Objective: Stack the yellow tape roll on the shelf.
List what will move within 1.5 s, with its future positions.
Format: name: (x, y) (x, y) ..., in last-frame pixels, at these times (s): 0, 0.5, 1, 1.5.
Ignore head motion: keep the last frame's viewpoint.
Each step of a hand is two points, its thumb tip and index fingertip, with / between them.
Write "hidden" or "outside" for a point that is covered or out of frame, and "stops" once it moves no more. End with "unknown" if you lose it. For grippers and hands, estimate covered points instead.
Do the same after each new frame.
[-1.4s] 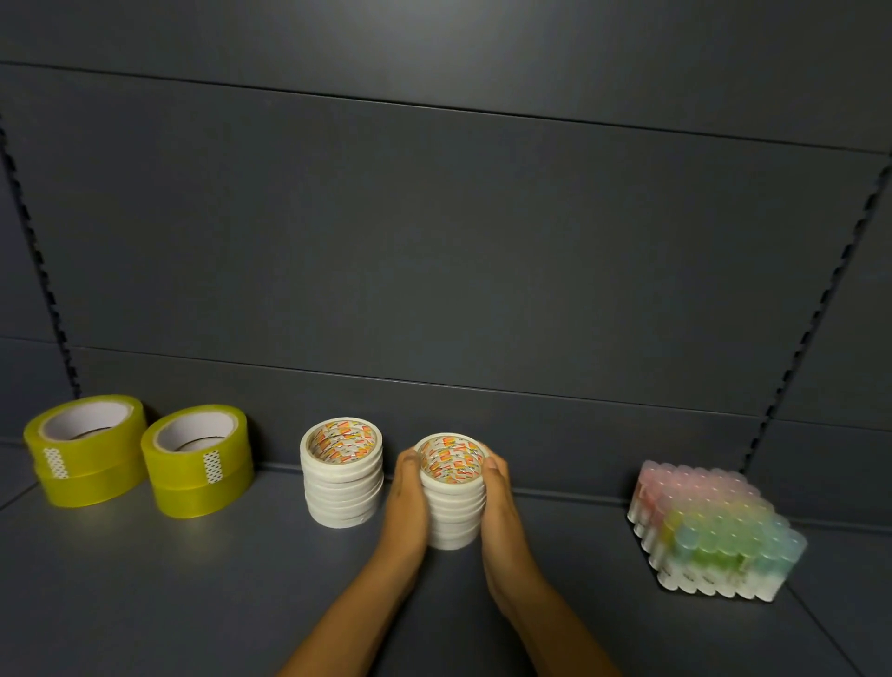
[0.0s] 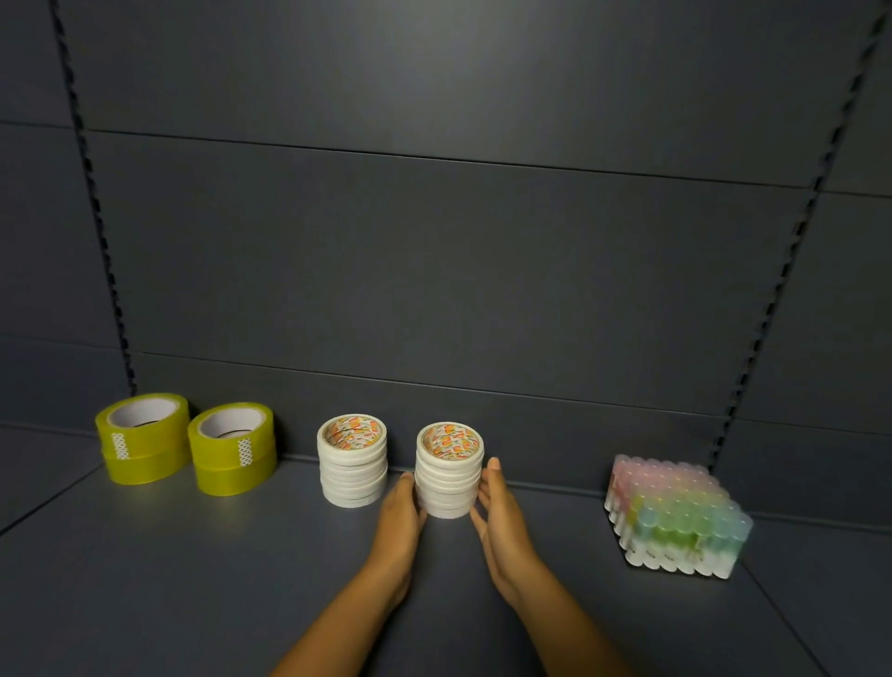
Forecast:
left hand: (416, 481)/(438, 489) (475, 551)/(462, 513) (661, 672)/(627, 594) (643, 570)/(615, 514)
right hand: (485, 464)/(469, 460) (507, 562)/(514, 516) (736, 662)/(735, 571) (718, 571)/(731, 479)

